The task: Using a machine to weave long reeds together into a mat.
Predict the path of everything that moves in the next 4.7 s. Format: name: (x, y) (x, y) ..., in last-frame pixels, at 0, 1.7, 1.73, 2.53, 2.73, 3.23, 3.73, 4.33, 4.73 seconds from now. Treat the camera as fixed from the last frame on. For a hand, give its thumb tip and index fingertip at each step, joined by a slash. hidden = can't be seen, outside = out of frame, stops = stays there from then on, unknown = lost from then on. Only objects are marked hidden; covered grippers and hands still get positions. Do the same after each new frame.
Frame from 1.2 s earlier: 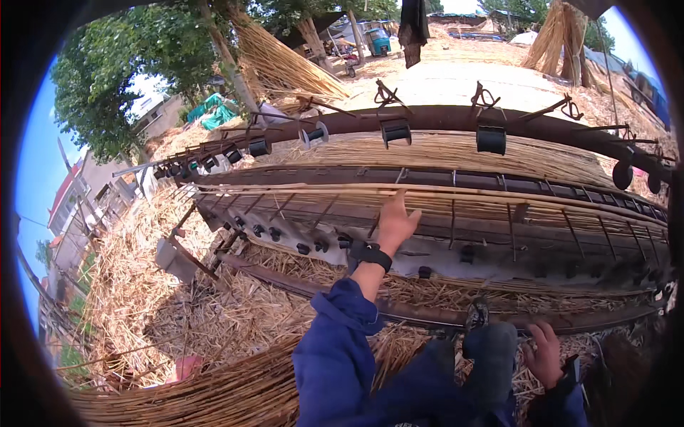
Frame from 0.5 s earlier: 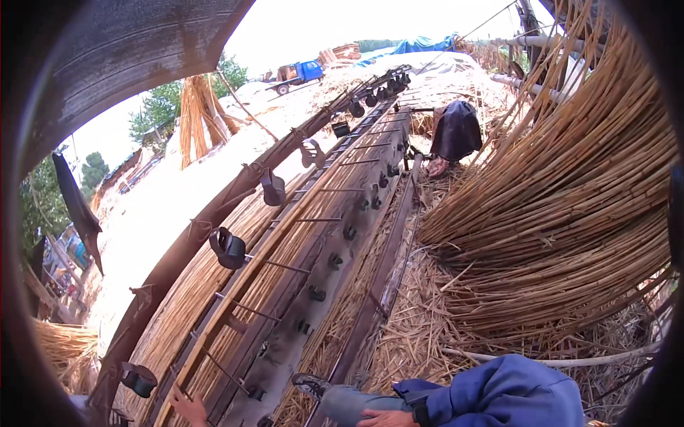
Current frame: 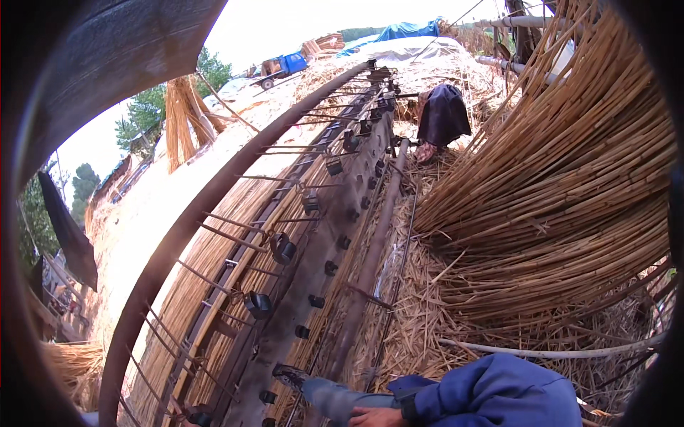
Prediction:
left hand: (188, 405)/(170, 400) (187, 412)/(188, 412) (188, 412)/(189, 411) (191, 413)/(191, 413) (192, 416)/(192, 417) (196, 412)/(191, 416) (197, 409)/(192, 413) (186, 407)/(195, 415) (179, 412)/(185, 408)
right hand: outside (354, 401)/(343, 396) (346, 387)/(336, 380) (327, 297)/(323, 284) (340, 302)/(335, 291) (341, 225)/(350, 209) (355, 218)/(360, 212) (486, 281)/(491, 276) (591, 217)/(593, 214)

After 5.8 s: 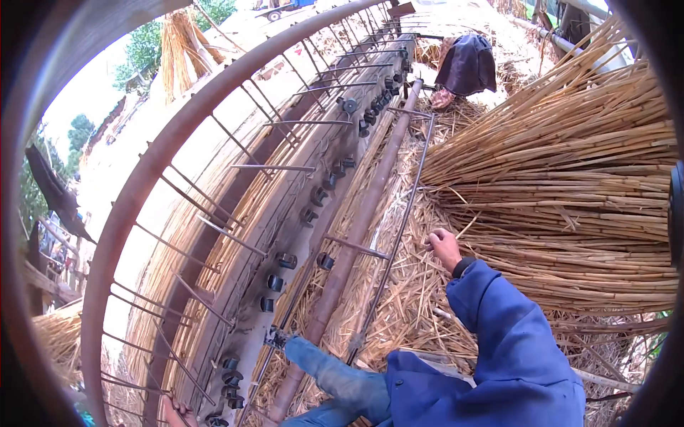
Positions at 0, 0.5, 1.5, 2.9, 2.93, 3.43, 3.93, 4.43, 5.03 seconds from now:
short reed piece: (467, 226) (467, 226) (467, 226) (467, 226) (467, 226) (463, 234) (416, 297) (387, 384) (372, 380)
dark twine spool: (348, 107) (348, 107) (351, 108) (349, 146) (349, 146) hidden hidden hidden hidden
left hand: (162, 397)/(170, 396) (164, 400)/(172, 405) (163, 385)/(172, 389) (163, 400)/(171, 400) (163, 399)/(171, 400) (171, 403)/(166, 397) (179, 402)/(181, 395) (361, 396)/(365, 392) (286, 424)/(301, 425)
right hand: (431, 235)/(428, 235) (354, 113)/(355, 109) (349, 109)/(350, 107) (465, 271)/(469, 260) (460, 268)/(465, 255) (458, 259)/(452, 255) (386, 363)/(386, 354) (463, 321)/(462, 306) (639, 182)/(639, 176)

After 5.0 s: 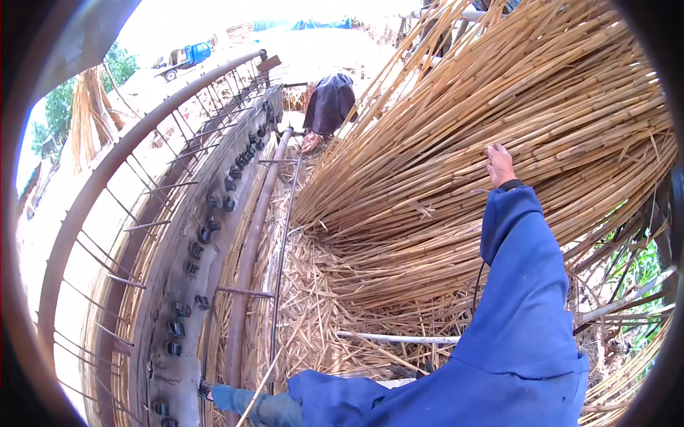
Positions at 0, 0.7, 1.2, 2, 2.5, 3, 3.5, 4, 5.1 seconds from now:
short reed piece: (260, 390) (269, 396) (325, 331) (276, 361) outside hidden hidden outside (289, 408)
medium-length reed stalk: hidden (443, 163) (294, 325) (275, 354) outside hidden hidden hidden (314, 386)
long reed stalk: hidden hidden hidden (488, 149) (333, 224) hidden outside outside (223, 290)
left hand: outside outside (272, 395)/(277, 393) outside outside unknown
right hand: (488, 146)/(490, 141) (429, 165)/(429, 165) outside (476, 139)/(480, 145) (319, 206)/(323, 216) outside outside outside (224, 301)/(216, 296)

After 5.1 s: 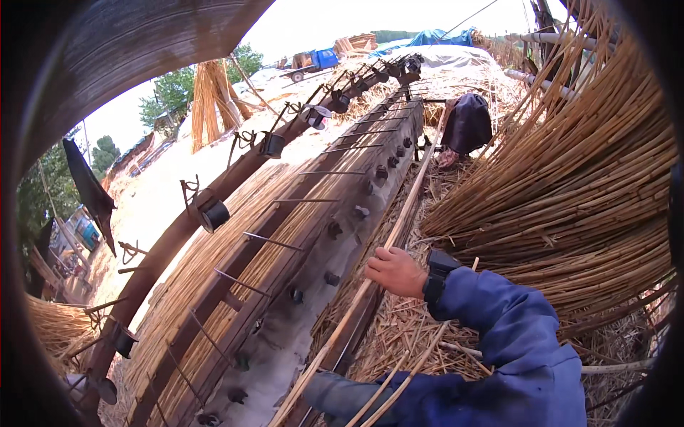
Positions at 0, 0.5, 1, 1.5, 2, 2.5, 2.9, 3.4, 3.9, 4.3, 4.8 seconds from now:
short reed piece: (376, 395) (291, 378) (327, 392) (295, 420) outside outside outside outside outside outside outside
medium-length reed stalk: (406, 382) (270, 387) (311, 409) outside outside outside outside outside outside (139, 409) (139, 409)
long reed stalk: (376, 269) (309, 250) (320, 253) (290, 218) (234, 272) stops
left hand: outside (238, 377)/(241, 367) (217, 426)/outside outside outside outside outside outside unknown
right hand: (380, 277)/(374, 271) (304, 279)/(293, 265) (293, 320)/(284, 311) (288, 285)/(277, 257) (323, 411)/(319, 405) (317, 407)/(314, 396) (312, 413)/(306, 406) outside (297, 395)/(283, 392) (285, 414)/(280, 411) outside

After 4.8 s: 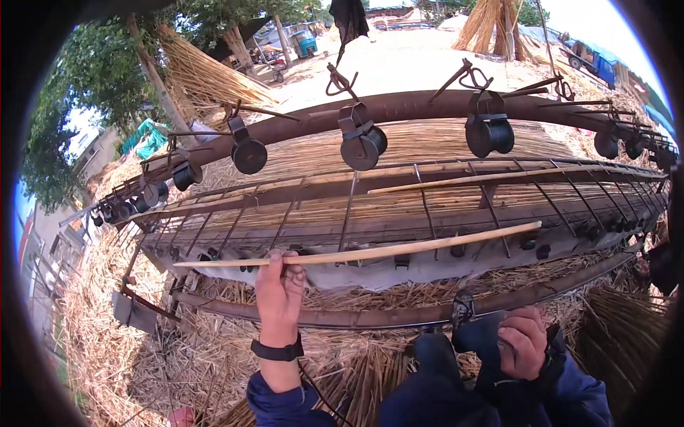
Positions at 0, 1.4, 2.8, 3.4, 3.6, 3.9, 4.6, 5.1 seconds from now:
short reed piece: (358, 254) (437, 176) hidden hidden hidden hidden hidden hidden
left hand: (278, 259)/(283, 258) (444, 240)/(448, 239) (483, 373)/(481, 366) (488, 375)/(486, 370) (494, 379)/(493, 373) (491, 384)/(490, 377) (474, 361)/(467, 359) (489, 328)/(480, 320)
right hand: (498, 339)/(501, 329) (489, 338)/(491, 334) (493, 333)/(494, 331) (482, 345)/(481, 340) (485, 350)/(483, 345) (494, 359)/(492, 354) (550, 349)/(556, 338) unknown

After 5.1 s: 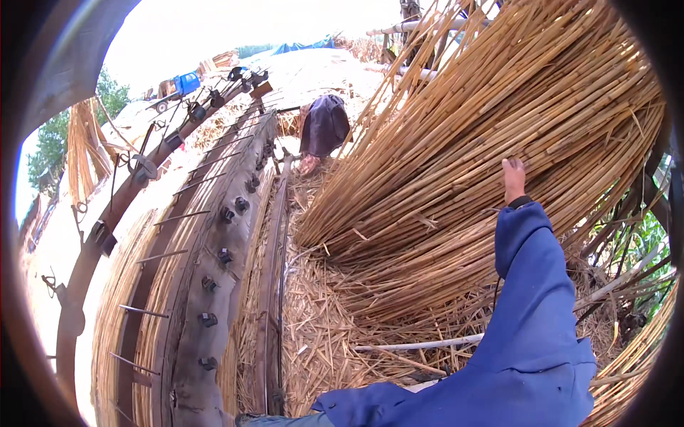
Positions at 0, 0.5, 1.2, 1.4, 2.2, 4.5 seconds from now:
long reed stalk: (513, 162) (459, 148) outside hidden (269, 398) hidden
right hand: (505, 159)/(508, 156) (463, 140)/(455, 151) outside outside (275, 389)/(268, 387) (241, 421)/(226, 422)

